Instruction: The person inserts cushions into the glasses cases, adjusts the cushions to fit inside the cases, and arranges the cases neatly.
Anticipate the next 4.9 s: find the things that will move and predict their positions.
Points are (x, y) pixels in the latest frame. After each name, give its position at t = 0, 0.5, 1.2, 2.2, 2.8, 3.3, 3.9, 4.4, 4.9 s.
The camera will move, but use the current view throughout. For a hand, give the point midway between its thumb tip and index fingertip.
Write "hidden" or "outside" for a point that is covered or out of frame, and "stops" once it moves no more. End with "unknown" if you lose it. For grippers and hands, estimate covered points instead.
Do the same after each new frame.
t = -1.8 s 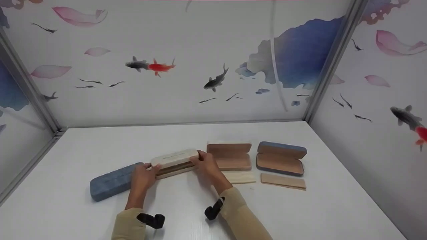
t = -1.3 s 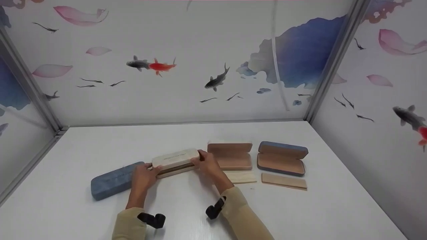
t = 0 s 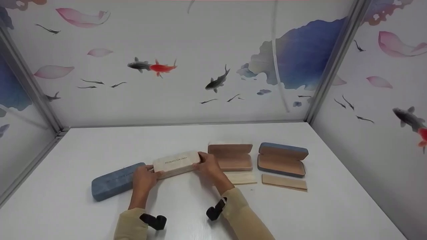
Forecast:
cream folded cloth cushion: (241, 179) (241, 179) (241, 179) (241, 179) (241, 179) (241, 179) (236, 179) (235, 176) (235, 172)
left hand: (162, 169) (160, 161) (169, 147) (214, 151) (216, 164) (216, 169) (217, 178) (218, 173) (218, 169)
right hand: (199, 158) (200, 151) (221, 144) (255, 155) (253, 165) (253, 170) (255, 176) (255, 174) (253, 169)

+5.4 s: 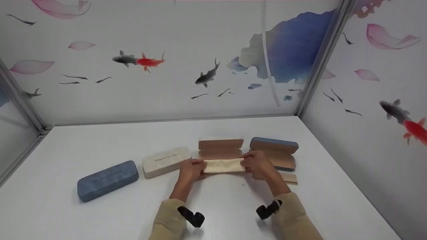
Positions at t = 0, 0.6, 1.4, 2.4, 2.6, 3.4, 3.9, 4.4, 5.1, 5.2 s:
cream folded cloth cushion: (223, 166) (222, 159) stops
left hand: (209, 163) (207, 157) (205, 153) (203, 152) (203, 152) (204, 153) (203, 150) (202, 141) (208, 142) (207, 142)
right hand: (243, 161) (243, 152) (239, 150) (240, 149) (240, 149) (242, 152) (243, 147) (243, 143) stops

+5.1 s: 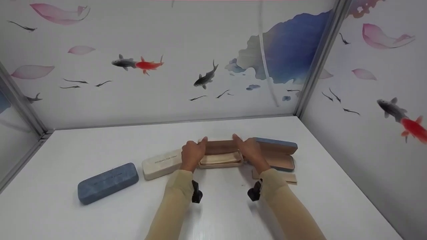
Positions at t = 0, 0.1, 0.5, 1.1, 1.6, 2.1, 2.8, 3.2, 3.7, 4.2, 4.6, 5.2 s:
left hand: (207, 144) (207, 144) (207, 145) (205, 146) (206, 149) (205, 150) (205, 152) (205, 154) (205, 155) stops
right hand: (240, 143) (240, 143) (244, 140) (243, 143) (241, 150) (241, 152) stops

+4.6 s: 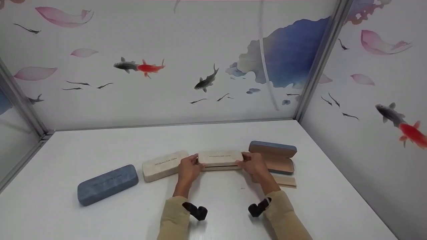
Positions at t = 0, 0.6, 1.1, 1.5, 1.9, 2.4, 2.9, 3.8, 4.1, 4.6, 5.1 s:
tan folded cloth cushion: (284, 181) (284, 181) (284, 181) (284, 181) (284, 181) (284, 181) (284, 181) (277, 178) (278, 179) (278, 178) (277, 170)
left hand: (205, 160) (206, 160) (205, 150) (217, 143) (230, 147) (247, 163) (252, 170) (255, 175) (254, 176) (257, 176) (256, 165)
right hand: (242, 157) (242, 158) (247, 151) (261, 151) (275, 153) (287, 162) (294, 172) (294, 180) (294, 182) (296, 179) (294, 169)

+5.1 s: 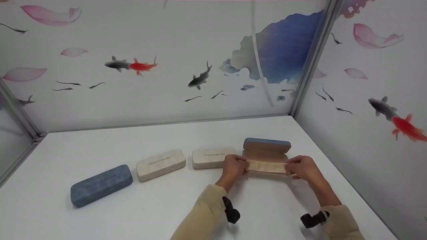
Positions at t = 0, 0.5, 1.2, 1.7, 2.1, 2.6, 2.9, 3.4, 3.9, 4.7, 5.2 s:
tan folded cloth cushion: (267, 167) (265, 159) (265, 155) (266, 157) (265, 157) (265, 158) stops
left hand: (250, 162) (248, 154) (248, 151) (249, 151) (248, 151) (249, 152) (249, 151) (250, 152) (249, 142) (253, 143) (253, 145)
right hand: (288, 165) (284, 155) (285, 150) (287, 152) (286, 154) (286, 155) (286, 156) (287, 155) (294, 146) (291, 144) (289, 146)

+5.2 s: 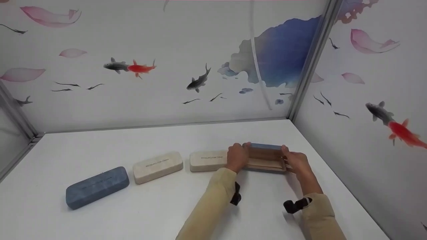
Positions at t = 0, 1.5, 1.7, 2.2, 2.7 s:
left hand: (251, 149) (248, 153) (247, 153) (246, 158) (246, 158)
right hand: (287, 150) (285, 157) (284, 159) (286, 161) (287, 163)

